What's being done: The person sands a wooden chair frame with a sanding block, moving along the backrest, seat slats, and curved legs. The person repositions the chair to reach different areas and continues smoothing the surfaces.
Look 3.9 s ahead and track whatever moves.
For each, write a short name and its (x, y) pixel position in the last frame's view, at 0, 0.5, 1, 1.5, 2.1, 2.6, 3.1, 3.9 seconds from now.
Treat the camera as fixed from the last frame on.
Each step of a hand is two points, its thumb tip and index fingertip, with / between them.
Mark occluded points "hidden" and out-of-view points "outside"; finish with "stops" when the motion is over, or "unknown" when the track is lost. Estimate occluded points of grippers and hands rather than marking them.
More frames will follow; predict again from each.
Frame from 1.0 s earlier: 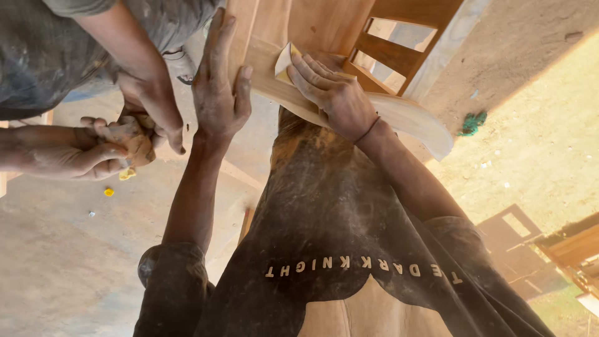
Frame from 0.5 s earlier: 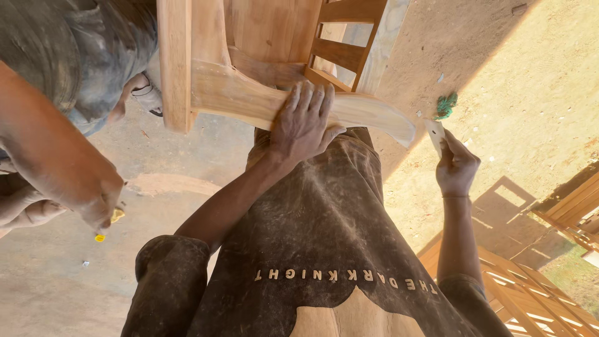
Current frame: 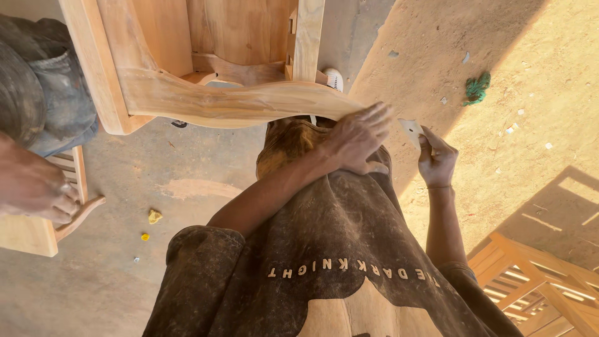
wooden chair frame with curved legs: (215, 61) (215, 61) (215, 61) (215, 61) (215, 61) (215, 61) (215, 61) (173, 11)
small flat sanding piece: (412, 133) (418, 86) (416, 91) (420, 97) (422, 99) (430, 73) (472, 42) hidden
left hand: (388, 170)/(387, 130) (279, 117)/(228, 82) (348, 125)/(340, 87) (348, 107)/(328, 78) (343, 136)/(338, 129) (338, 72)/(341, 65) (337, 82)/(347, 75) (276, 11)/(250, 20)
right hand: (422, 134)/(423, 125) (431, 87)/(429, 78) (428, 91)/(427, 82) (433, 97)/(430, 90) (433, 98)/(431, 90) (438, 70)/(435, 61) outside/(452, 28) unknown

